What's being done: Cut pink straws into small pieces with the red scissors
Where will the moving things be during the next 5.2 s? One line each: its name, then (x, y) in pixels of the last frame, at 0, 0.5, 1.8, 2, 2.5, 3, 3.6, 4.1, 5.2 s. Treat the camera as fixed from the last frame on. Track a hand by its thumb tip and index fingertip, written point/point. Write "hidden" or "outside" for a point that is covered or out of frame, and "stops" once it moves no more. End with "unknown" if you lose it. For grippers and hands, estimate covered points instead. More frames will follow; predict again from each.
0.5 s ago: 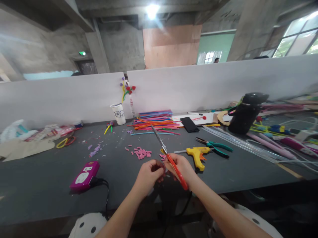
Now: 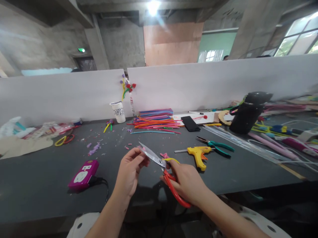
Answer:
red-handled scissors: (164, 167) (164, 171) (164, 171) (164, 171) (164, 170) (176, 153) (174, 154) (170, 157) (166, 170)
short pink straw piece: (144, 151) (141, 148) (139, 148) (139, 148) (140, 147) (165, 167) (169, 171) (166, 171) (143, 151)
left hand: (145, 154)/(145, 153) (141, 152)/(141, 151) (140, 152)/(141, 150) (140, 151)/(140, 150) (140, 151)/(141, 150) (164, 168)/(164, 170) (169, 171)/(168, 175) (167, 172)/(166, 172) (144, 152)/(146, 153)
right hand: (163, 176)/(168, 170) (162, 180)/(169, 175) (162, 180)/(169, 177) (161, 180)/(169, 177) (162, 180)/(170, 178) (167, 162)/(168, 165) (168, 164)/(169, 167) (166, 165)/(169, 169) (163, 180)/(170, 174)

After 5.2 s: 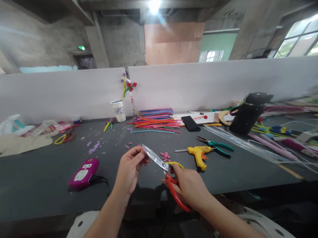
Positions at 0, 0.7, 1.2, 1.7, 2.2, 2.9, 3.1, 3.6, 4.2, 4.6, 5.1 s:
red-handled scissors: (166, 169) (166, 169) (166, 169) (168, 168) (173, 152) (170, 160) (166, 168) (164, 169) stops
short pink straw piece: (144, 149) (142, 148) (141, 148) (145, 150) (167, 169) (151, 152) (144, 149) (140, 148) stops
left hand: (146, 151)/(147, 152) (145, 151)/(146, 151) (144, 150)/(145, 150) (145, 151)/(146, 151) (167, 169)/(168, 173) (152, 156)/(151, 155) (144, 152)/(144, 150) (142, 151)/(142, 150) stops
right hand: (164, 179)/(171, 173) (164, 178)/(171, 173) (164, 178)/(172, 175) (165, 175)/(172, 175) (166, 163)/(167, 164) (165, 171)/(169, 168) (162, 179)/(169, 172) (161, 179)/(168, 175) stops

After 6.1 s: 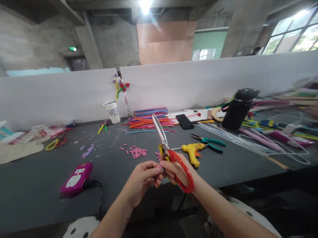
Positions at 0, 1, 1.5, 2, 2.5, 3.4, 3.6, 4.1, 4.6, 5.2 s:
red-handled scissors: (168, 151) (159, 167) (158, 168) (158, 168) (158, 169) (167, 153) (167, 154) (166, 151) (160, 168) (157, 169)
short pink straw piece: (161, 169) (136, 150) (133, 148) (133, 148) (132, 148) (160, 169) (161, 169) (156, 163) (136, 150) (132, 148)
left hand: (160, 169)/(161, 172) (137, 153)/(137, 152) (135, 152)/(135, 150) (135, 151)/(136, 150) (134, 151)/(135, 150) (160, 169)/(160, 172) (160, 168)/(161, 174) (156, 165)/(155, 167) (136, 152)/(138, 152) (133, 152)/(135, 151)
right hand: (160, 162)/(162, 164) (157, 177)/(163, 171) (156, 177)/(163, 171) (156, 177)/(163, 171) (156, 177)/(164, 176) (159, 164)/(161, 165) (160, 166)/(161, 167) (160, 162)/(161, 164) (156, 178)/(163, 172) (154, 178)/(162, 173)

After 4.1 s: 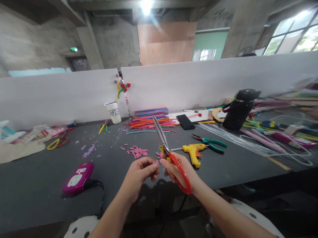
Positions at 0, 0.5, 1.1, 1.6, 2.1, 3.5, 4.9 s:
red-handled scissors: (167, 151) (161, 168) (158, 169) (158, 169) (159, 167) (165, 158) (159, 169)
short pink straw piece: (158, 163) (138, 150) (133, 148) (133, 148) (134, 149) (145, 155) (134, 148)
left hand: (157, 165)/(156, 167) (137, 152)/(139, 152) (134, 152)/(136, 151) (134, 151)/(137, 151) (134, 151)/(136, 151) (147, 158)/(147, 159) (137, 152)/(138, 152)
right hand: (161, 162)/(162, 164) (157, 179)/(164, 172) (155, 179)/(163, 173) (154, 178)/(163, 174) (156, 175)/(164, 175) (160, 169)/(164, 165) (156, 178)/(164, 175)

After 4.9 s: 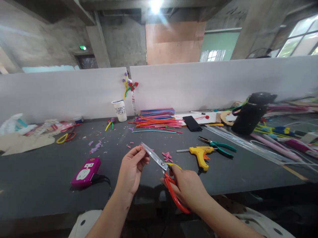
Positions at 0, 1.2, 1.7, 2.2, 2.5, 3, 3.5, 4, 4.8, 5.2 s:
red-handled scissors: (166, 169) (178, 148) (179, 144) (174, 149) (172, 151) (177, 150) (175, 155) (172, 175) (172, 178) (176, 159)
short pink straw piece: (143, 146) (159, 154) hidden hidden hidden hidden hidden hidden hidden hidden
short pink straw piece: hidden hidden hidden (158, 153) (165, 161) (165, 162) (169, 166) (153, 154) (149, 154) (158, 156)
left hand: (146, 151)/(146, 150) (159, 156)/(163, 157) (151, 154)/(154, 155) (158, 152)/(159, 156) (165, 162)/(166, 164) (166, 164)/(164, 166) (169, 166)/(168, 169) (154, 159)/(154, 161) (152, 159)/(152, 157) (158, 157)/(159, 160)
right hand: (163, 178)/(171, 175) (174, 150)/(179, 156) (175, 148)/(176, 156) (168, 154)/(170, 158) (165, 159)/(165, 160) (170, 160)/(169, 160) (168, 163)/(170, 165) (166, 189)/(177, 186) (167, 185)/(176, 184) (169, 165)/(175, 171)

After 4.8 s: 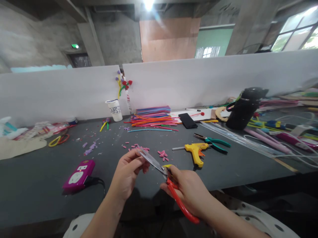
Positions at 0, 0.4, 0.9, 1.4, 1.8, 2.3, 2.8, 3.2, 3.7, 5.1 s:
red-handled scissors: (166, 177) (171, 157) (167, 151) (166, 151) (162, 166) (161, 167) (160, 167) (160, 167) (159, 168) (161, 155)
short pink straw piece: (143, 154) (152, 155) (160, 164) (155, 158) (138, 149) (135, 147) (134, 147) (134, 147) (132, 146) (159, 167)
left hand: (145, 159)/(145, 157) (151, 156)/(153, 159) (159, 163)/(160, 169) (157, 161)/(155, 162) (140, 153)/(140, 152) (137, 151)/(138, 151) (137, 151)/(138, 151) (136, 150)/(138, 149) (135, 150)/(136, 148) (160, 169)/(162, 168)
right hand: (162, 184)/(171, 183) (163, 164)/(170, 170) (162, 163)/(163, 163) (160, 163)/(164, 162) (161, 175)/(167, 170) (159, 176)/(167, 171) (159, 177)/(167, 172) (158, 177)/(167, 174) (157, 176)/(165, 174) (162, 166)/(162, 166)

